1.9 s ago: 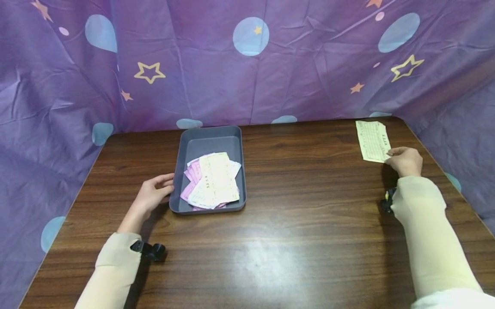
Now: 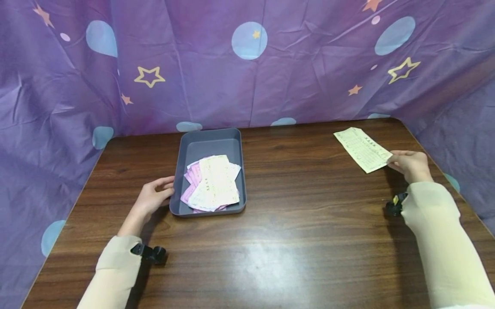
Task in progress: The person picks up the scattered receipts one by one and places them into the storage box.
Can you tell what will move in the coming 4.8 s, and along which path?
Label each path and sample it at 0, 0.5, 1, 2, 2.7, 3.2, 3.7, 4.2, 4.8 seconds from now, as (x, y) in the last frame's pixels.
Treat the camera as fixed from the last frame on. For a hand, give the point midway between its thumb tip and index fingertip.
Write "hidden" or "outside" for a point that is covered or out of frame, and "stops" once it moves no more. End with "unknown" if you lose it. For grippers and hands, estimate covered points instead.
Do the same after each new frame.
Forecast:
pale yellow receipt: (364, 149) (361, 145) (351, 140) (326, 128) (277, 134) (236, 154) (216, 174) (216, 180) (214, 180)

